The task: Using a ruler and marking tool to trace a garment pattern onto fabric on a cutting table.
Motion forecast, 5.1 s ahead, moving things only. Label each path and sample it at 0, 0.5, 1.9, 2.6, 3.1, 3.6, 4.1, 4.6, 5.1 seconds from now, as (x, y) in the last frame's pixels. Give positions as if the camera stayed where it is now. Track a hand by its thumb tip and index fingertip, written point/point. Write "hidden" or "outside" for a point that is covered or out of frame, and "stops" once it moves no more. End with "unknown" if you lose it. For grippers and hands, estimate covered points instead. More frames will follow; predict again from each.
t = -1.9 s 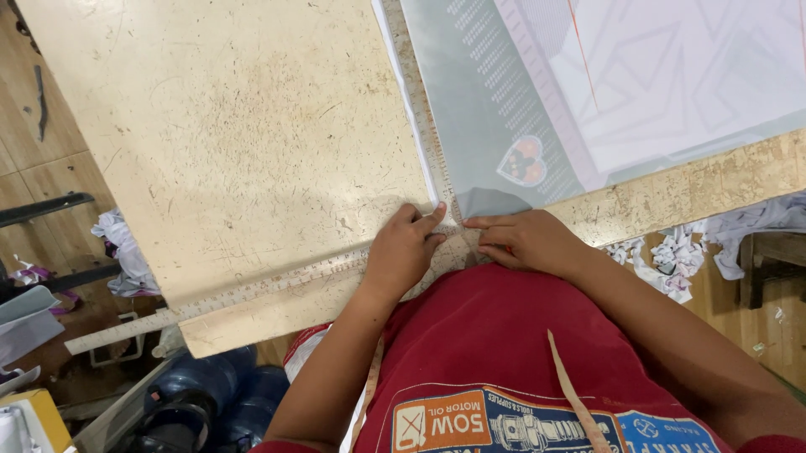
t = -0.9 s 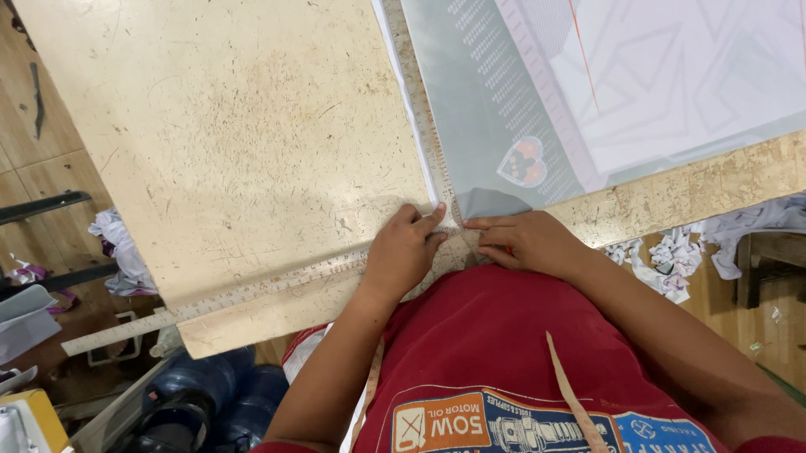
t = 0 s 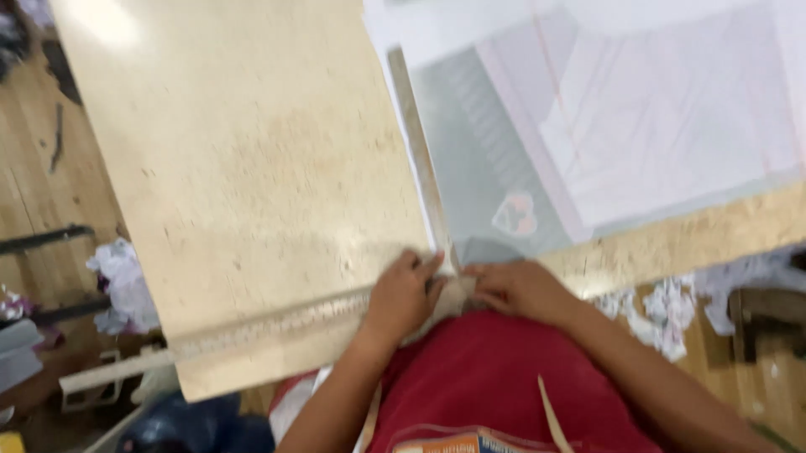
metal L-shaped square ruler: (330, 310) (324, 312) (330, 309) (331, 308) (331, 307) (330, 310) (297, 224) (303, 191) (487, 272)
orange tailor's chalk: hidden hidden (504, 237) (466, 195) (429, 88) (422, 94) (416, 94) (453, 119) (675, 179)
left hand: (442, 283)/(442, 255) (445, 281)/(442, 253) (445, 281)/(443, 255) (445, 280)/(443, 254) (447, 278)/(442, 250) (447, 279)/(443, 251) (402, 151)/(391, 126) (409, 112)/(392, 91) (598, 226)/(584, 200)
right hand: (474, 299)/(481, 299) (475, 299)/(482, 303) (506, 251)/(491, 239) (465, 201)/(455, 187) (436, 87)/(422, 82) (432, 92)/(417, 85) (439, 95)/(417, 90) (473, 119)/(453, 119) (671, 187)/(666, 175)

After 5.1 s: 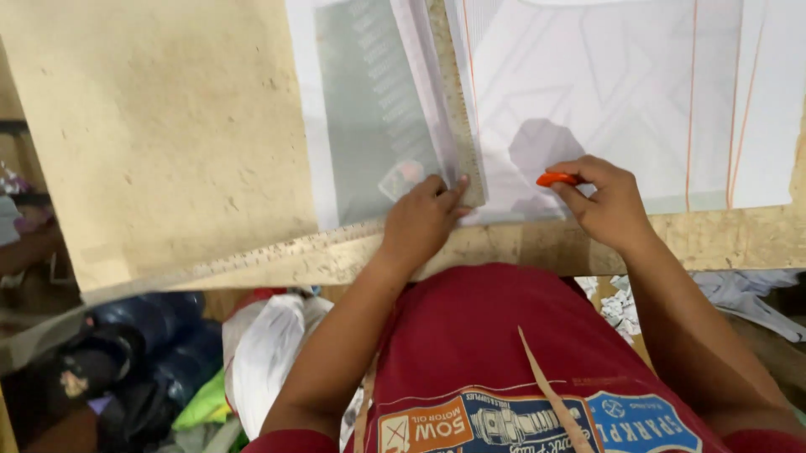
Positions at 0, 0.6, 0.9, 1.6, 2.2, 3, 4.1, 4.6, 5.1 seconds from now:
metal L-shaped square ruler: (343, 235) (355, 248) (348, 245) (345, 243) (350, 241) (337, 248) (435, 177) (569, 229) (559, 232)
orange tailor's chalk: (557, 179) (535, 113) (502, 31) (470, 11) (466, 13) (462, 16) (795, 89) outside (802, 104)
left hand: (467, 212)/(464, 182) (473, 233)/(469, 209) (466, 230)/(467, 197) (461, 228)/(464, 197) (466, 229)/(467, 200) (462, 232)/(465, 200) (554, 130)/(558, 95) (683, 217)/(680, 191) (686, 221)/(682, 197)
right hand: (552, 186)/(549, 172) (530, 120)/(527, 106) (507, 36)/(493, 27) (482, 12)/(460, 11) (485, 9)/(467, 16) (480, 13)/(458, 9) (790, 96)/(781, 86) (802, 184)/(801, 175) (795, 108)/(790, 97)

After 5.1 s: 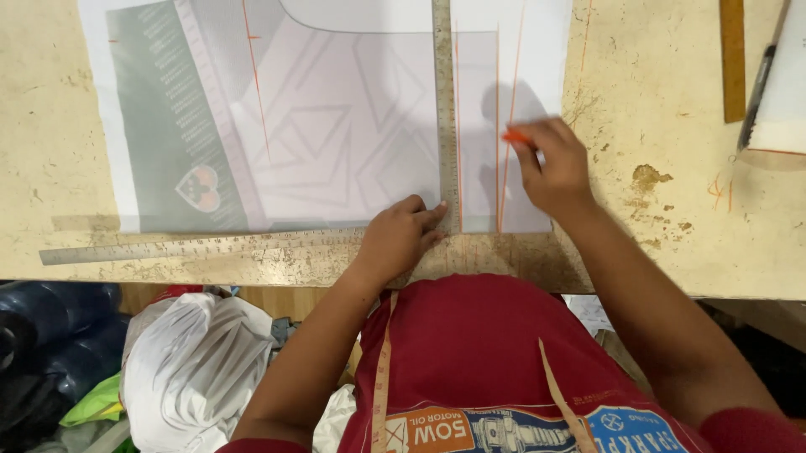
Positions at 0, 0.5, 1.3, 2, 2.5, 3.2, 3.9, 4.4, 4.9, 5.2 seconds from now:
metal L-shaped square ruler: (317, 239) (315, 238) (316, 237) (314, 235) (293, 97) outside (367, 65) (362, 47) (361, 44) (351, 48)
orange tailor's chalk: (516, 136) (461, 32) (461, 21) (459, 24) (456, 27) (405, 163) (571, 82) (576, 46) (583, 32) outside
left hand: (440, 238)/(443, 216) (438, 234)/(443, 203) (436, 234)/(442, 204) (436, 232)/(442, 201) (402, 33)/(396, 1) outside (275, 56)/(244, 50) (315, 52)/(239, 37) (323, 49)/(237, 35) (326, 51)/(228, 37)
right hand: (511, 139)/(507, 129) (467, 35)/(454, 27) (471, 25)/(454, 18) (472, 24)/(455, 18) (480, 30)/(457, 29) (407, 169)/(394, 163) (572, 86)/(570, 80) (570, 48)/(574, 40) (583, 33)/(583, 27) outside

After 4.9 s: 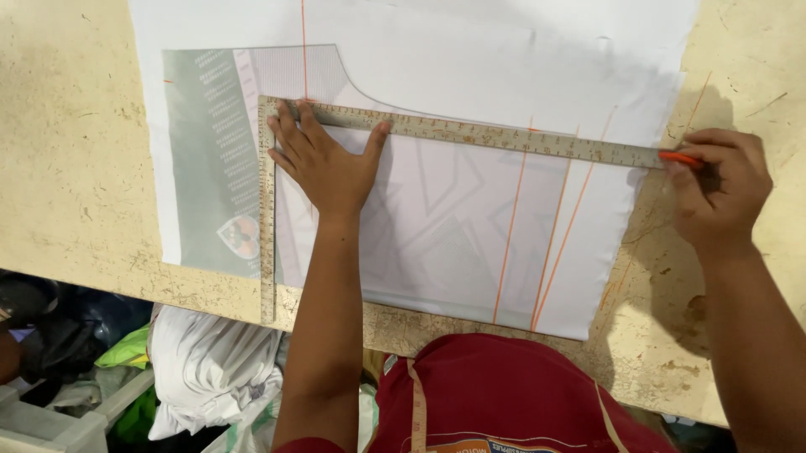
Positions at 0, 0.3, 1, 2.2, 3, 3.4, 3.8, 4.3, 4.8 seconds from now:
metal L-shaped square ruler: (428, 128) (416, 128) (448, 127) (451, 119) (97, 45) (148, 48) (158, 53) (153, 57) (156, 59)
orange tailor's chalk: (680, 157) (530, 111) (288, 91) outside (716, 255) (705, 241) stops
left hand: (387, 124)/(298, 100) (389, 126)/(288, 105) (370, 124)/(287, 107) (329, 151)/(304, 115) (219, 59)/(235, 57) (252, 53)/(257, 54) (242, 57)/(244, 46) (247, 63)/(248, 54) (247, 63)/(249, 54)
right hand: (680, 158)/(682, 152) (536, 112)/(534, 104) (298, 90)/(299, 96) outside (710, 258)/(719, 269) (707, 246)/(720, 256) (699, 246)/(712, 246) stops

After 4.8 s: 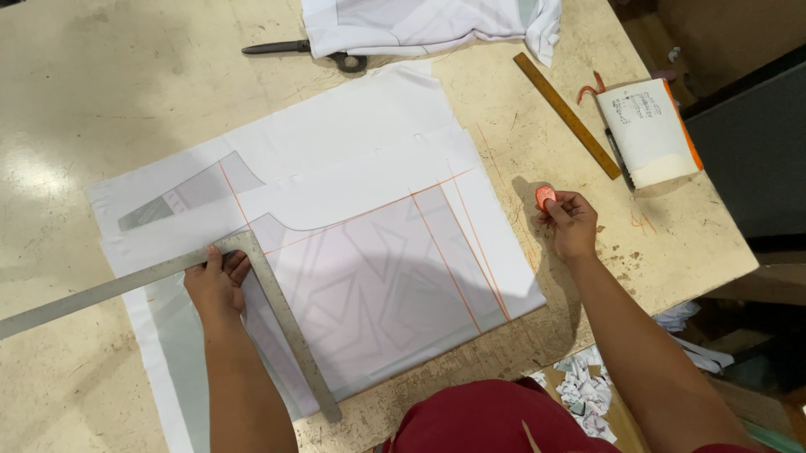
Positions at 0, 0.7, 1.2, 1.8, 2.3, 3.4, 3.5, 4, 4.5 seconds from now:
metal L-shaped square ruler: (145, 276) (143, 276) (143, 276) (146, 276) (118, 288) (113, 285) (114, 285) (118, 284) (118, 277)
orange tailor's chalk: (545, 196) (544, 196) (544, 196) (546, 197) (552, 194) (273, 216) (244, 220) (240, 214) (510, 210)
right hand: (546, 200)/(551, 195) (547, 200)/(551, 195) (546, 200)/(551, 195) (548, 199)/(553, 195) (554, 197)/(560, 196) (269, 218)/(273, 214) (246, 219)/(242, 216) (253, 202)/(246, 209) (515, 212)/(515, 207)

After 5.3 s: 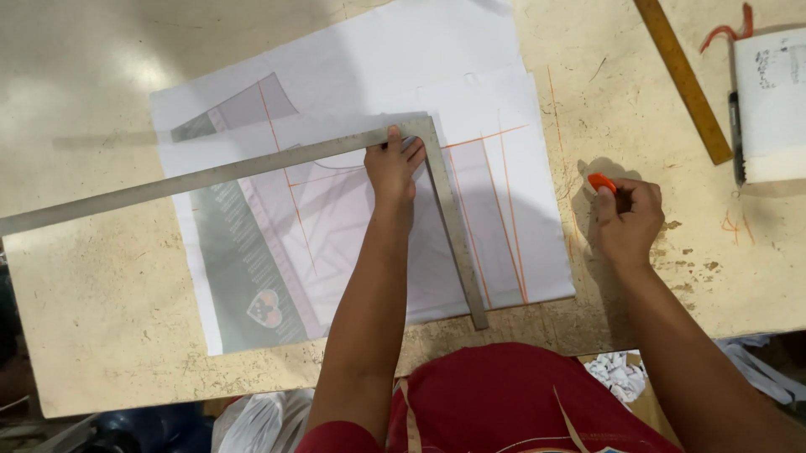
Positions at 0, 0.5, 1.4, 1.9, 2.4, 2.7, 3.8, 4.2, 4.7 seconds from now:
metal L-shaped square ruler: (300, 155) (309, 145) (303, 145) (381, 42) (530, 289) (337, 218) (358, 146) (354, 148) (351, 147)
orange tailor's chalk: (602, 182) (602, 180) (572, 182) (545, 184) (676, 133) (705, 114) (584, 79) (585, 93) (576, 90)
left hand: (392, 126)/(394, 123) (404, 121)/(406, 123) (398, 124)/(403, 123) (466, 103)/(466, 118) outside/(450, 384) (157, 257)/(139, 264) (325, 184)/(304, 162) stops
right hand: (607, 191)/(612, 185) (606, 187)/(614, 180) (476, 100)/(465, 102) (553, 189)/(555, 179) (678, 143)/(679, 130) (705, 120)/(726, 90) (586, 84)/(587, 87) (594, 97)/(592, 95) (583, 95)/(585, 100)

